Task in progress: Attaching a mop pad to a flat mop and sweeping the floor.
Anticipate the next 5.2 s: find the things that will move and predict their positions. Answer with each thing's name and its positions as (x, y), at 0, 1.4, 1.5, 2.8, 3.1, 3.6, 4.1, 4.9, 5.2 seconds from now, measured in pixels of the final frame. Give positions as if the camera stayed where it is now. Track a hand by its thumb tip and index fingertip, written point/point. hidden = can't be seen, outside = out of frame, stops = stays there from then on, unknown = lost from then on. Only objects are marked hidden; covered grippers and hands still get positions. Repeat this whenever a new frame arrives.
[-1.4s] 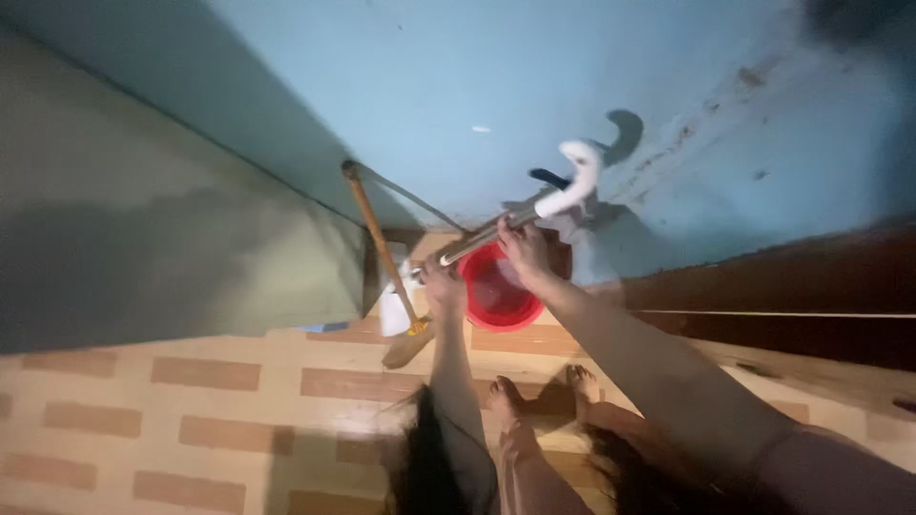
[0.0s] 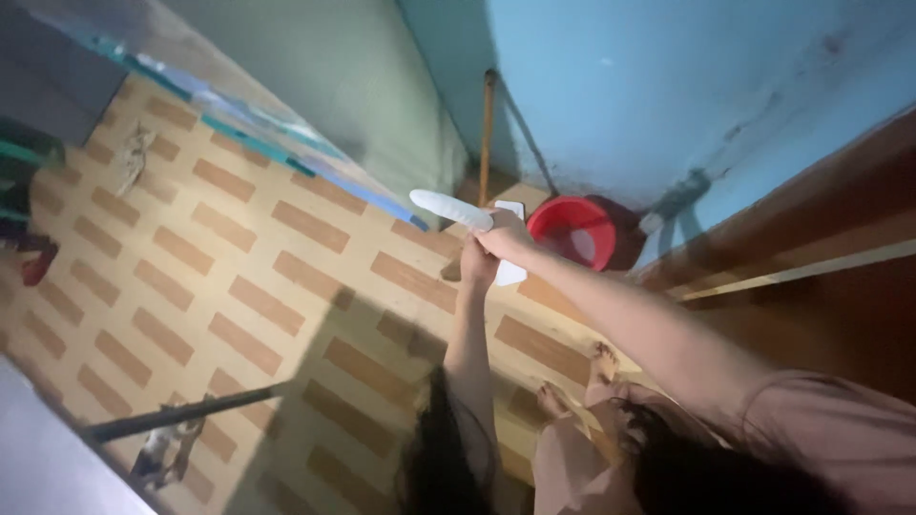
white flat mop with metal handle: (487, 233) (375, 411) (361, 436) (447, 350) (523, 318) (586, 302) (618, 293) (731, 491) outside
gray microfiber mop pad: hidden outside outside (414, 372) (513, 322) (585, 297) (618, 282) outside outside
left hand: (473, 227)/(488, 216) outside outside (413, 336)/(407, 326) (496, 284)/(493, 271) (569, 259)/(562, 235) (640, 226)/(652, 213) (750, 427)/(867, 437) outside
right hand: (472, 225)/(483, 229) (338, 456)/(350, 438) (341, 494)/(349, 470) (412, 320)/(423, 312) (496, 283)/(507, 279) (565, 245)/(580, 254) (627, 244)/(635, 251) (863, 481)/(872, 485) outside

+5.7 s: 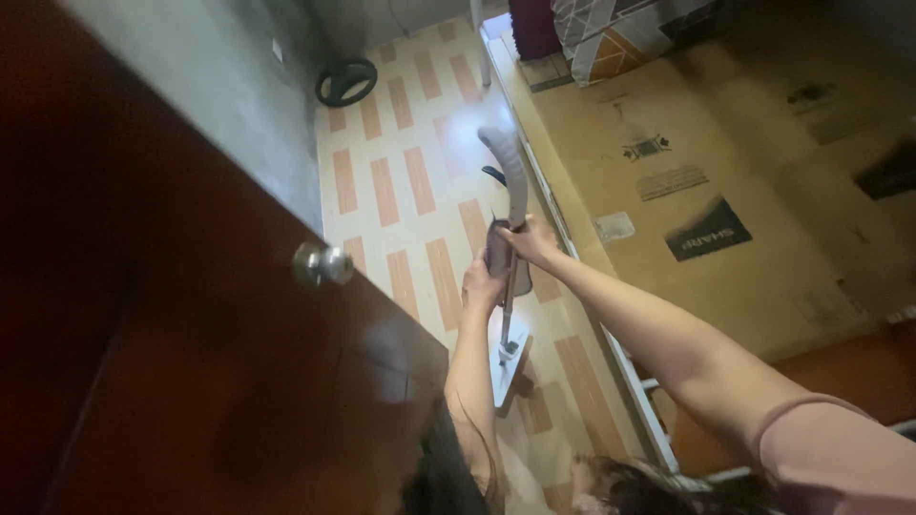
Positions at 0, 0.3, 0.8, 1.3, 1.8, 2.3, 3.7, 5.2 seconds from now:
white flat mop with metal handle: (511, 279) (479, 206) (416, 157) (369, 106) (346, 80) (349, 83) (412, 146) (417, 142)
gray microfiber mop pad: (502, 257) (474, 168) (412, 101) (370, 47) (340, 32) (317, 54) (400, 142) (451, 131)
left hand: (504, 269)/(489, 246) (486, 208)/(470, 197) (417, 135)/(413, 143) (378, 96)/(375, 105) (348, 70)/(346, 82) (324, 77)/(324, 87) (384, 147)/(385, 150) (406, 153)/(405, 151)
right hand: (496, 231)/(508, 237) (460, 162)/(470, 165) (437, 84)/(437, 71) (420, 86)/(420, 81) (389, 71)/(386, 63) (377, 78)/(368, 69) (416, 159)/(411, 142) (474, 136)/(472, 136)

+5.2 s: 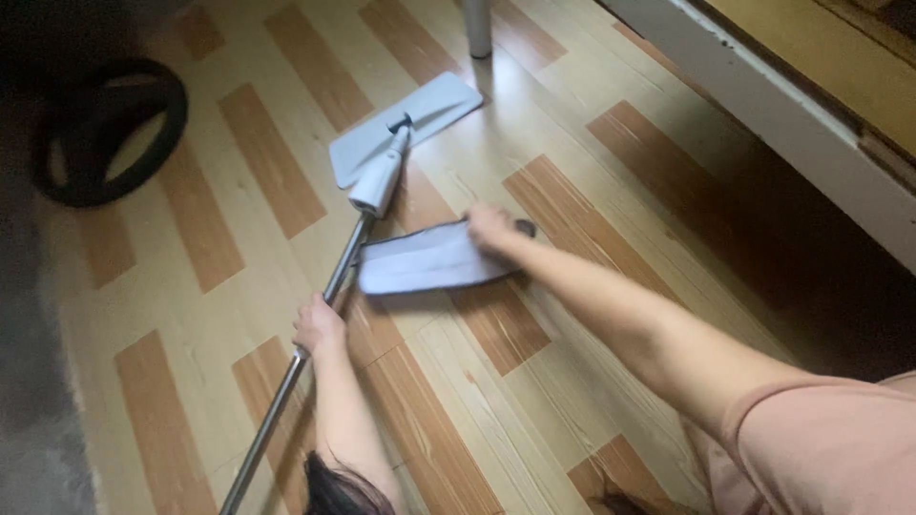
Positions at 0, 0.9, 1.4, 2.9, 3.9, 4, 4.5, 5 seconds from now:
white flat mop with metal handle: (341, 272) (346, 298) (342, 304) (345, 318) (349, 312) (349, 315) (354, 309) (359, 310)
gray microfiber mop pad: (441, 257) (476, 256) stops
left hand: (323, 306)/(318, 299) (374, 246)/(343, 242) (371, 259)/(335, 222) (341, 324)/(347, 308) (372, 302)/(337, 282) (371, 302)/(337, 281) (372, 303)/(342, 284) (366, 284)/(347, 289)
right hand: (476, 228)/(468, 225) (471, 186)/(469, 152) (428, 196)/(431, 167) (390, 195)/(369, 167) (376, 217)/(396, 202) (371, 208)/(388, 200) (373, 189)/(368, 203) (377, 213)/(379, 209)

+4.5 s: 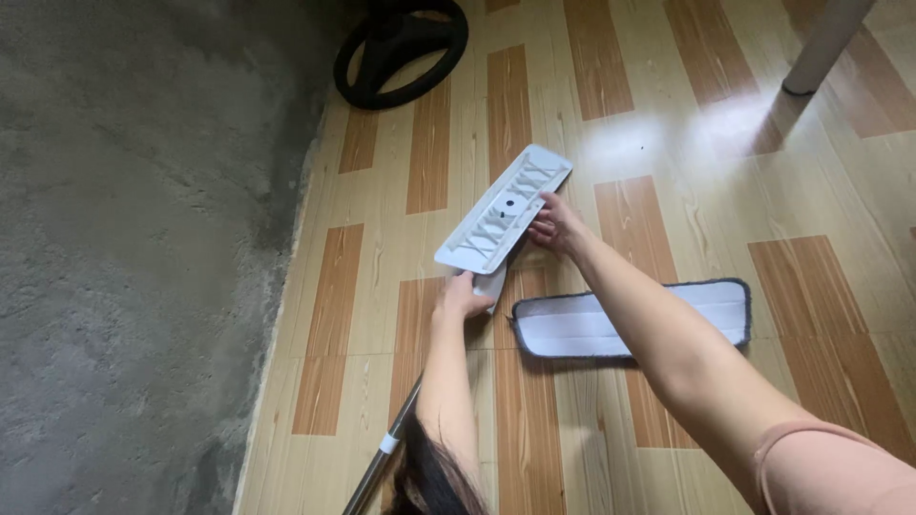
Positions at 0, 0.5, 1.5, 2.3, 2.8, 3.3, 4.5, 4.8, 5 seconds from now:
white flat mop with metal handle: (472, 300) (476, 303) (470, 322) (460, 317) (460, 321) (462, 322) (462, 311) stops
gray microfiber mop pad: (615, 322) (615, 322) (615, 322) (615, 322) (615, 322) (615, 322) (664, 265) (655, 261) (661, 258)
left hand: (491, 304)/(472, 272) (493, 283)/(473, 279) (496, 293)/(477, 259) (508, 290)/(494, 260) (500, 278)/(512, 252) (542, 294)/(533, 277) (556, 261)/(559, 266) (552, 273)/(556, 276) (553, 268)/(563, 264)
right hand: (541, 194)/(530, 205) (535, 218)/(538, 215) (543, 199)/(538, 207) (560, 245)/(549, 256) (597, 269)/(584, 247) (640, 298)/(628, 264) (619, 321)/(603, 268) (628, 313)/(597, 278) (633, 295)/(595, 262)

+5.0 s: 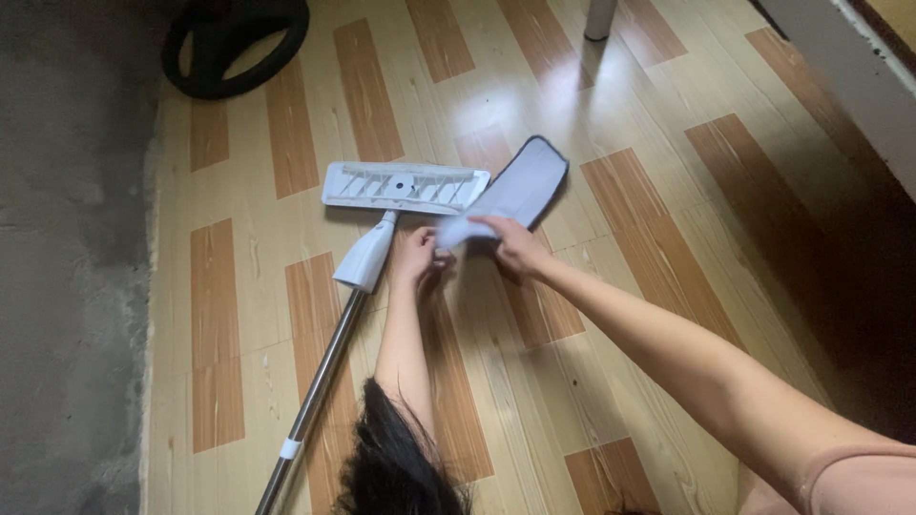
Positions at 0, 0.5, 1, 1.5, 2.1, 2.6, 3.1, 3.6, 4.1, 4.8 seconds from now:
gray microfiber mop pad: (510, 197) (484, 182) (481, 176) (484, 178) (409, 189) (392, 194) (407, 203) (383, 186) stops
left hand: (438, 235)/(447, 230) (427, 209)/(477, 230) (428, 204)/(467, 209) (433, 205)/(384, 218) (372, 201)/(343, 212) (345, 205)/(309, 205) (347, 196)/(330, 187) (336, 172)/(323, 173) (323, 186)/(315, 181) (325, 181)/(309, 173)
right hand: (505, 243)/(469, 219) (507, 177)/(471, 179) (510, 173)/(475, 173) (524, 182)/(503, 183) (502, 201)/(500, 192) (490, 197)/(494, 168) (493, 220)/(492, 205) (451, 203)/(449, 184) (466, 202)/(470, 180) (471, 211)/(477, 202)

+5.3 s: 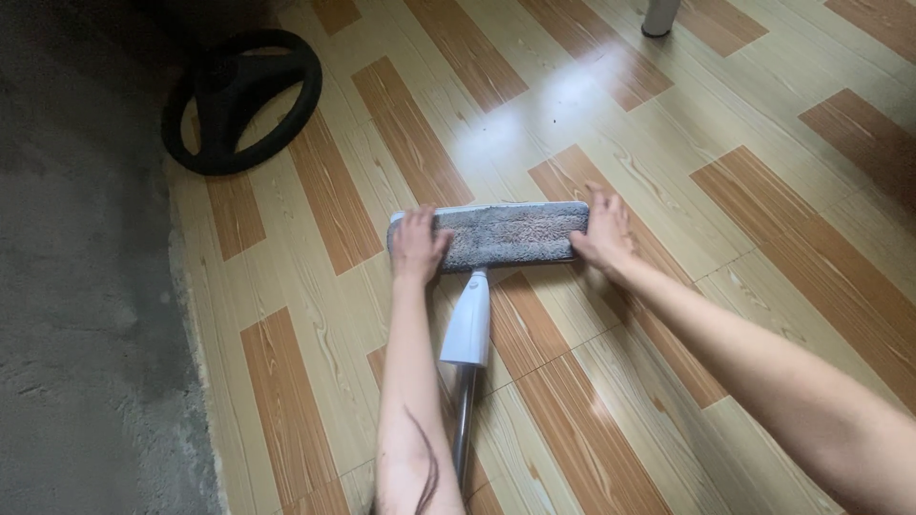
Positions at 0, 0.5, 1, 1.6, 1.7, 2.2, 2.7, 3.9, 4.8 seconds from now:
gray microfiber mop pad: (490, 236) (490, 237) (488, 239) (499, 239) (503, 237) (483, 244) (480, 241) (483, 250) (484, 264)
left hand: (446, 229)/(427, 200) (449, 225)/(434, 224) (441, 229)/(431, 228) (469, 226)/(461, 210) (509, 228)/(493, 206) (435, 253)/(408, 240) (418, 262)/(401, 252) (381, 267)/(377, 275) (431, 245)/(432, 262)
right hand: (576, 234)/(593, 188) (548, 242)/(548, 213) (555, 219)/(554, 199) (521, 240)/(512, 211) (521, 238)/(516, 208) (526, 233)/(531, 194) (447, 267)/(432, 236) (422, 297)/(406, 268) (535, 231)/(549, 182)

